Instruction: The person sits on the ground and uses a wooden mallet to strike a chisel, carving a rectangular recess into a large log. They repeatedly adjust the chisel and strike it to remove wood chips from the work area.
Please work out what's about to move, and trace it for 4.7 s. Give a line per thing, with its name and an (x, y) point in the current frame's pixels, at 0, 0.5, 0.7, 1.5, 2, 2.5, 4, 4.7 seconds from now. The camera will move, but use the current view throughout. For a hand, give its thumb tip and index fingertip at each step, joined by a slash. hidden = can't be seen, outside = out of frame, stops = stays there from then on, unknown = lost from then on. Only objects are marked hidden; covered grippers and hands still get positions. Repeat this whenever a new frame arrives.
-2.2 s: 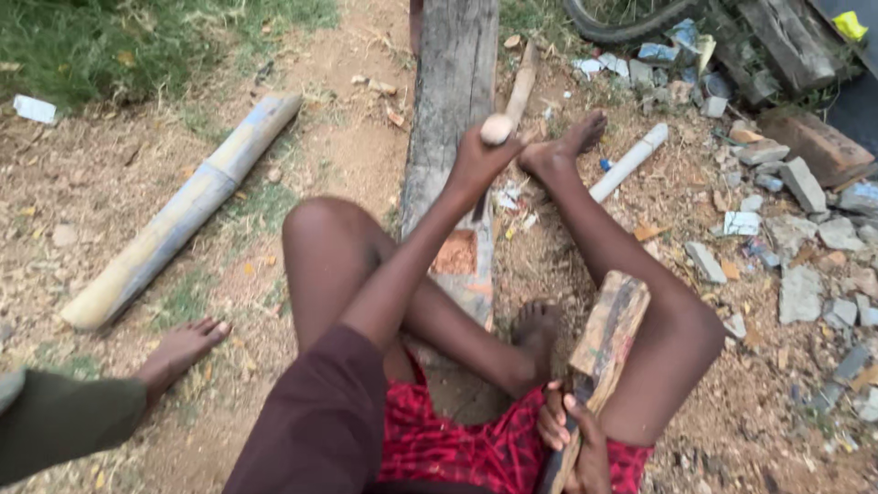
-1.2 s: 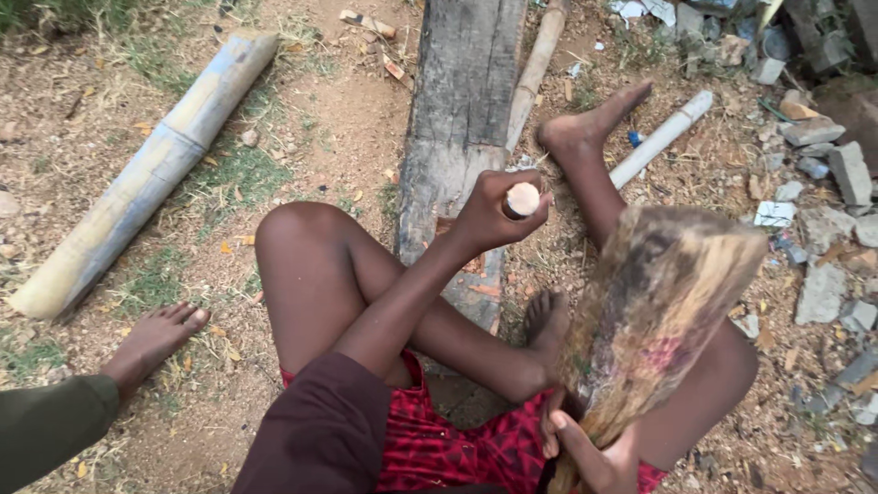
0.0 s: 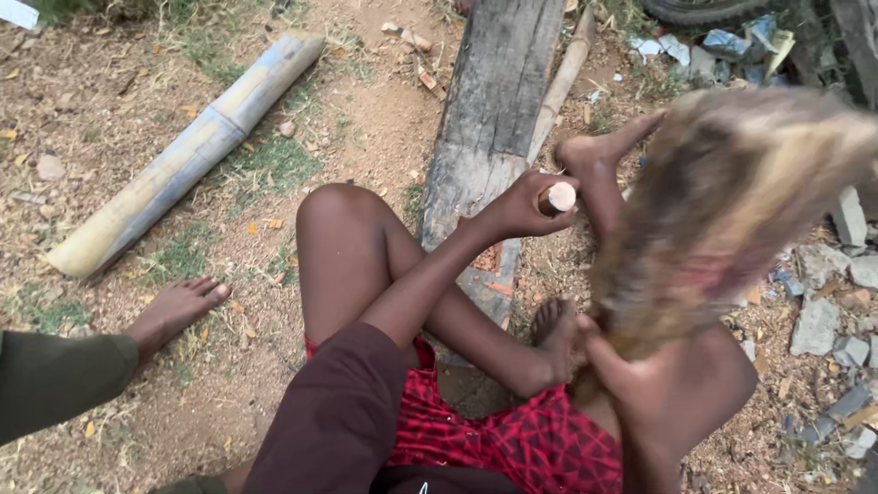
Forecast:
wooden mallet: (707, 247) (755, 220) (576, 254) (533, 355) (537, 349) (534, 345) (622, 385) (712, 370)
wooden-handled chisel: (540, 206) (536, 200) (520, 193) (459, 168) (508, 171) (488, 189) (572, 469) (673, 429)
left hand: (574, 217)/(577, 202) (569, 216)/(574, 197) (566, 217)/(567, 200) (481, 127)/(468, 133) (526, 173)/(513, 143) (506, 150)/(499, 141) outside (226, 262)/(219, 245)
right hand: (579, 327)/(593, 317) (611, 316)/(626, 307) (543, 323)/(545, 318) (504, 405)/(512, 396) (505, 407)/(513, 400) (501, 400)/(508, 399) (606, 404)/(612, 381) (663, 392)/(656, 360)

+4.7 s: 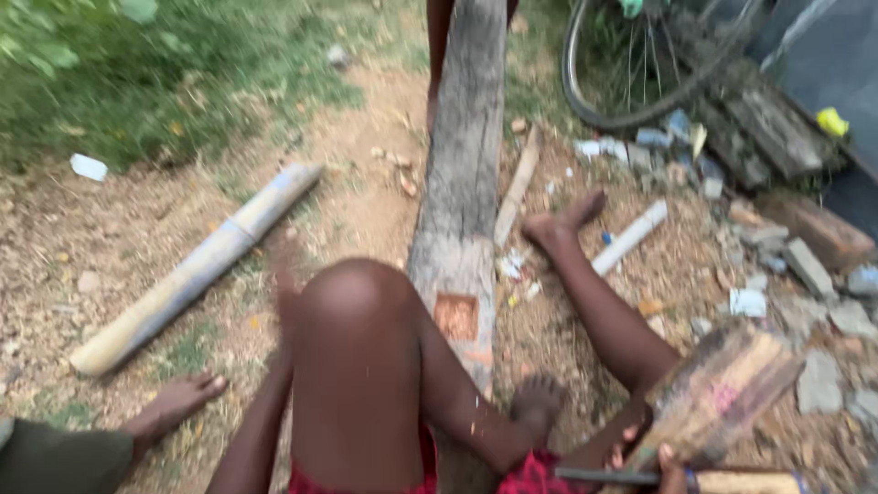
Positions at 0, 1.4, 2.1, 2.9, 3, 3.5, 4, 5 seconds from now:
wooden mallet: (707, 409) (666, 412) (663, 395) (667, 401) (668, 399) (667, 385) (654, 374) (641, 349)
wooden-handled chisel: (686, 480) (663, 481) (659, 463) (665, 472) (665, 470) (601, 464) hidden hidden
large grey log with a rectangular recess: (457, 213) (457, 213) (421, 203) (400, 209) (399, 207) (403, 204) (393, 203) (273, 169)
left hand: (244, 347)/(239, 335) (394, 386)/(400, 354) (335, 378)/(319, 334) (313, 333)/(218, 322) (309, 337)/(213, 319) (303, 338)/(219, 312) (329, 301)/(295, 268) (209, 265)/(165, 258)
right hand: (665, 438)/(654, 409) (650, 450)/(625, 433) (638, 397)/(619, 382) (578, 166)/(582, 206) (575, 166)/(584, 204) (550, 164)/(577, 204) (570, 161)/(588, 195) (555, 157)/(593, 201)

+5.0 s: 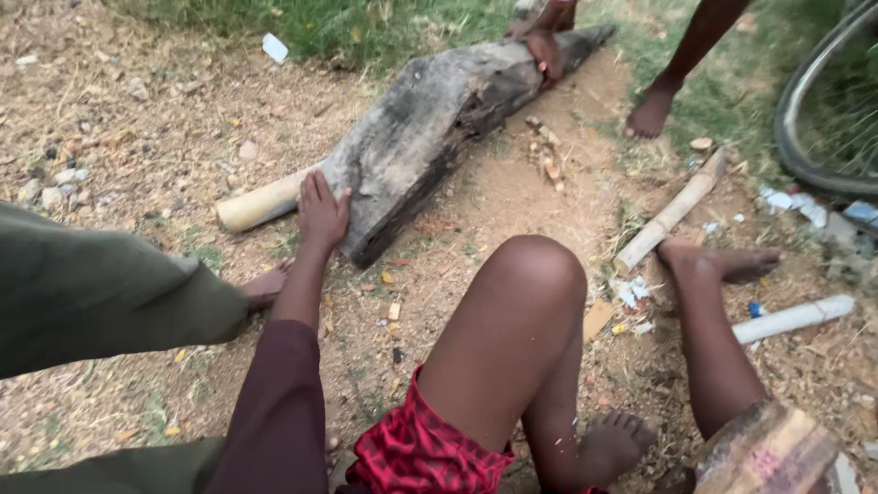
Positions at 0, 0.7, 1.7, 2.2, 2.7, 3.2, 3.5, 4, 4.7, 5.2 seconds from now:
wooden mallet: (761, 456) (754, 443) (745, 472) outside outside outside outside (726, 454) (653, 290) (634, 381)
wooden-handled chisel: hidden hidden outside outside outside outside outside outside (728, 335) (638, 258)
large grey log with a rectangular recess: (428, 121) (437, 123) (552, 208) (589, 217) (586, 233) (596, 232) (590, 221) (634, 196) stops
left hand: (346, 191)/(314, 171) (390, 211)/(339, 139) (405, 244)/(427, 253) (532, 350)/(546, 317) (656, 456)/(661, 443) (639, 467)/(654, 464) (471, 361)/(483, 345) (555, 336)/(554, 278) (757, 343)/(757, 315) (683, 252)/(680, 245)
right hand: (744, 205)/(766, 268) (695, 193)/(759, 245) (778, 249)/(756, 275) (728, 265)/(742, 290) outside outside outside outside/(687, 490) (814, 215)/(795, 265) (788, 211)/(804, 265)

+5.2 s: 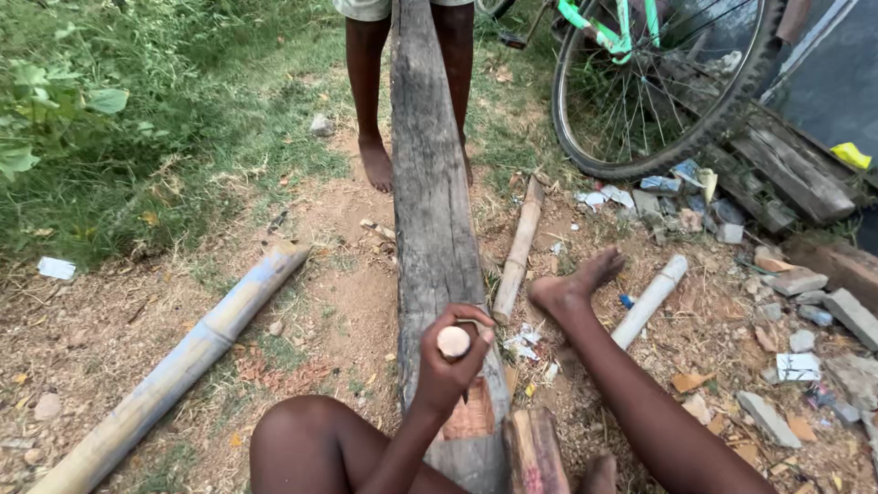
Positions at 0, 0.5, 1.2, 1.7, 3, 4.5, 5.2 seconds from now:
wooden mallet: (535, 453) outside outside outside outside outside (626, 449)
wooden-handled chisel: (457, 357) (464, 361) (501, 361) (495, 367) (445, 350) (452, 341) (471, 344)
left hand: (492, 331)/(487, 326) (499, 346)/(480, 360) (537, 368)/(523, 366) (534, 370)/(520, 363) (452, 309)/(448, 316) (467, 301)/(462, 302) (490, 309)/(482, 305)
right hand: (571, 236)/(611, 270) (579, 240)/(600, 277) (579, 248)/(598, 286) outside outside outside outside/(632, 474)

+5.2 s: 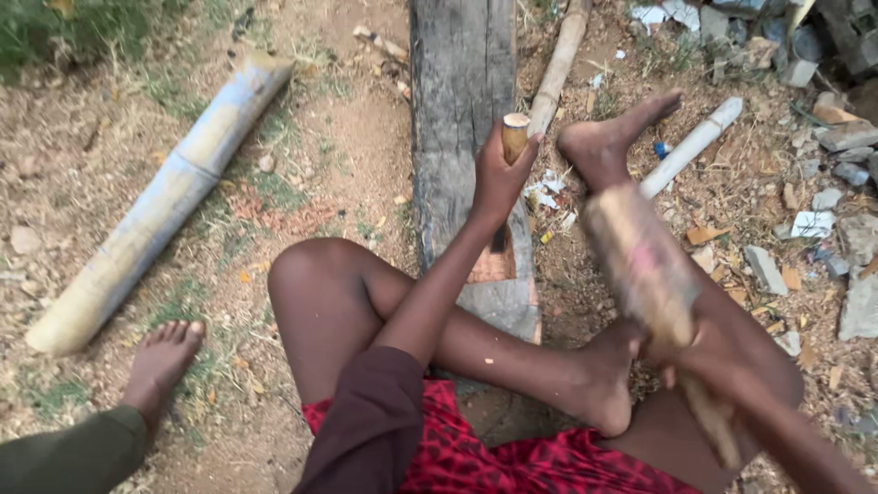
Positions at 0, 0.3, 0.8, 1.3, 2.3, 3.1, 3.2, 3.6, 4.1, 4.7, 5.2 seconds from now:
wooden mallet: (656, 291) (657, 76) outside outside (560, 456) (560, 446) (565, 438) (574, 425) (586, 409) (580, 403) (572, 409)
wooden-handled chisel: (508, 176) (507, 173) (512, 174) (511, 167) (489, 190) (507, 178) (495, 187) (475, 205) (474, 193) (480, 199) (518, 207)
left hand: (539, 136)/(527, 130) (544, 136)/(529, 132) (553, 143)/(537, 146) (550, 141)/(536, 142) (517, 141)/(504, 151) (547, 118)/(527, 136) (524, 125)/(508, 142) (496, 148)/(481, 164) (508, 156)/(491, 161) (505, 157)/(494, 166) (550, 214)/(544, 200)
right hand: (652, 353)/(652, 312) (661, 174)/(675, 135) (624, 58)/(668, 90) (641, 172)/(678, 131) (596, 129)/(615, 114) (568, 192)/(574, 179) (570, 295)/(562, 276) outside (601, 488)/(565, 471) (591, 476)/(557, 461) (567, 475)/(546, 461)

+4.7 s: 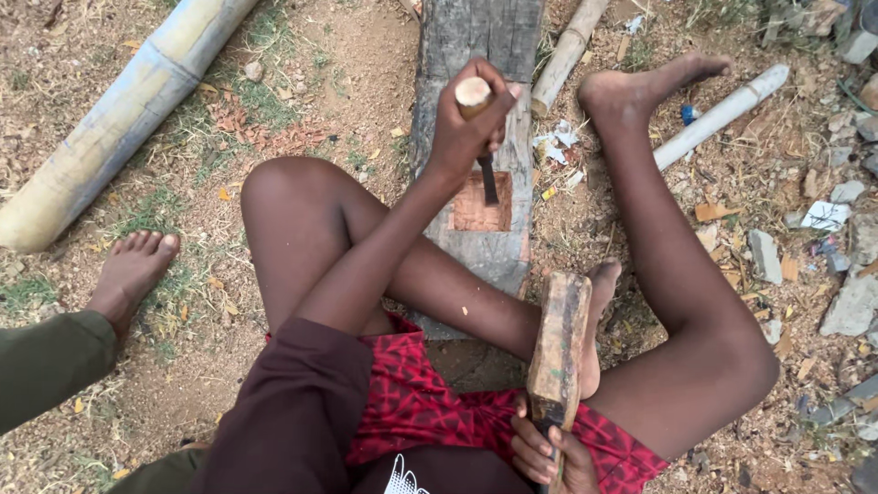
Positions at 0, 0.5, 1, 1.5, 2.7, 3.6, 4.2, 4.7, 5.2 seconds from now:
wooden mallet: (557, 360) (548, 365) (765, 414) (680, 355) (707, 333) (758, 290) (723, 306) (749, 291) (792, 329)
wooden-handled chisel: (481, 137) (522, 150) (577, 230) (544, 168) (578, 203) (578, 203) (577, 211) (574, 212) (568, 211)
left hand: (516, 90)/(501, 100) (556, 162)/(552, 145) (637, 253)/(644, 220) (598, 177)/(588, 132) (643, 229)/(646, 201) (653, 219)/(644, 197) (636, 228)/(645, 210) (618, 231)/(626, 211) (609, 226)/(632, 186)
right hand: (557, 428)/(526, 412) (534, 426)/(516, 411) (628, 433)/(654, 398) (609, 391)/(604, 372) (657, 250)/(674, 242) (693, 331)/(722, 307) (655, 350)/(661, 341) (679, 336)/(692, 328) (695, 367)/(710, 358)

